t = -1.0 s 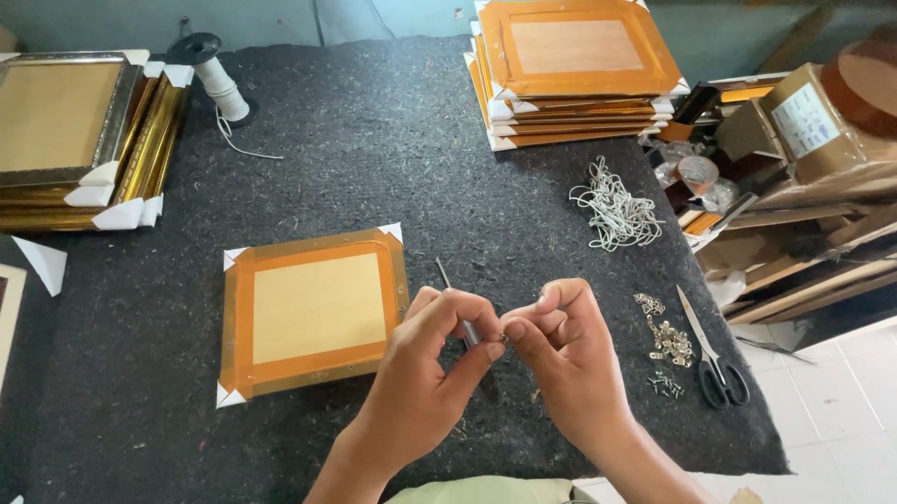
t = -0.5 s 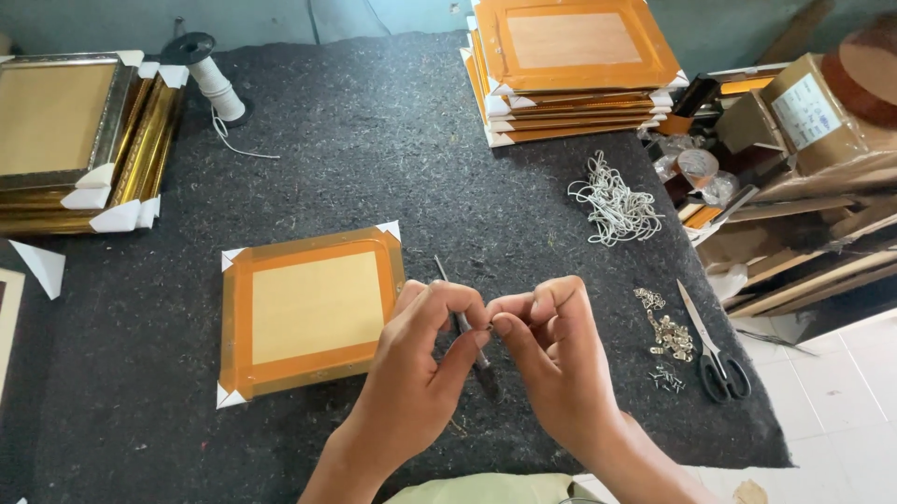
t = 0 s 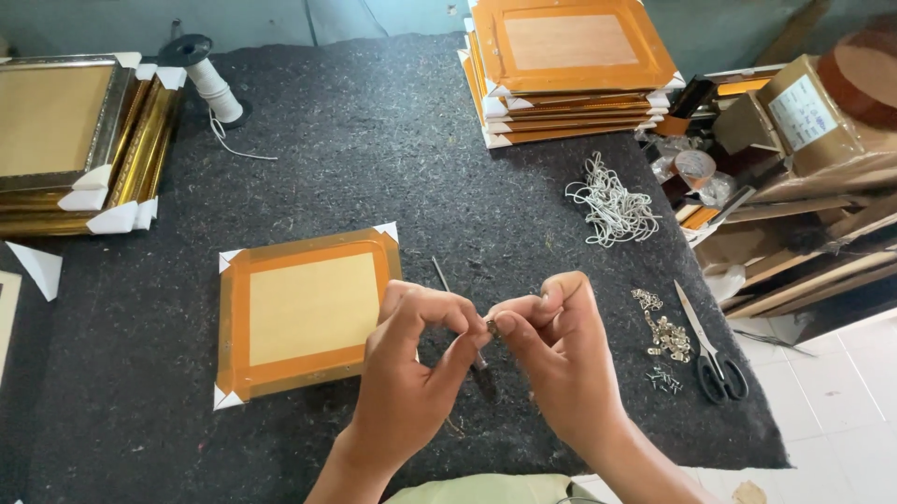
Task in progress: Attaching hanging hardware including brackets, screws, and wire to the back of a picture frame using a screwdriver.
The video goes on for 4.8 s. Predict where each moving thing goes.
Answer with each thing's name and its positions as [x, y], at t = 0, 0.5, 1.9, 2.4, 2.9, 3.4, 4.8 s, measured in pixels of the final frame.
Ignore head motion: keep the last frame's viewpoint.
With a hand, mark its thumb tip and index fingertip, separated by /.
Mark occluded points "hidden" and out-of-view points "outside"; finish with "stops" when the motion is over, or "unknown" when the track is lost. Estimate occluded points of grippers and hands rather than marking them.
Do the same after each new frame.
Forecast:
left hand: [483, 328]/[465, 335] [487, 327]/[483, 328] [479, 336]/[451, 361] [486, 325]/[434, 318] [482, 317]/[474, 312] [487, 323]/[441, 313] [482, 317]/[449, 293]
right hand: [506, 319]/[543, 312] [506, 321]/[553, 311] [493, 316]/[518, 307] [507, 305]/[544, 289] [508, 322]/[548, 312] [517, 307]/[556, 300] [494, 333]/[519, 296]

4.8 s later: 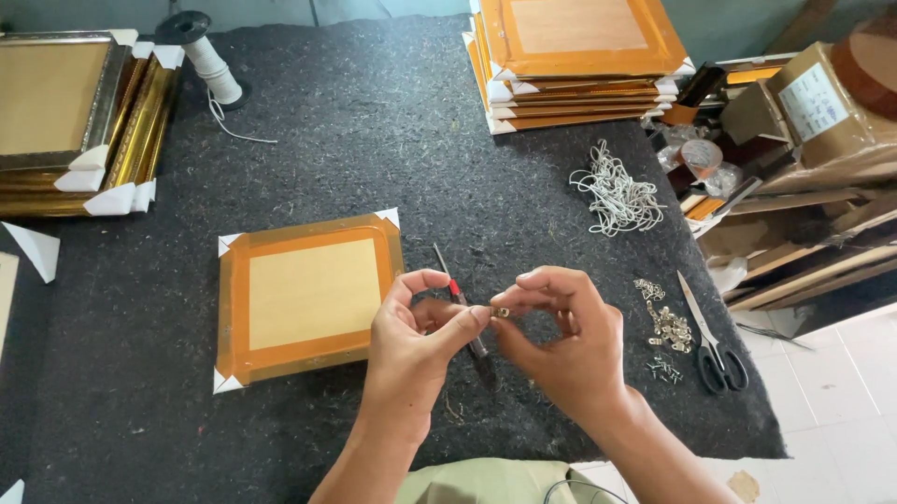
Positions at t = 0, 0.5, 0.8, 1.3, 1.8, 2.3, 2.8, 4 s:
small metal hanger bracket: [500, 312] [524, 325] [523, 308] [605, 308] [598, 308] [668, 300] [684, 311] hidden
left hand: [484, 305]/[450, 281] [508, 319]/[476, 292] [511, 301]/[481, 284] [596, 299]/[569, 288] [593, 297]/[571, 290] [664, 293]/[640, 281] [678, 319]/[680, 307] [583, 316]/[583, 336]
right hand: [496, 321]/[522, 284] [525, 333]/[555, 303] [626, 303]/[651, 282] [729, 284]/[741, 268] [701, 276]/[701, 254] [731, 265]/[728, 254] [733, 294]/[727, 284] [671, 318]/[659, 310]

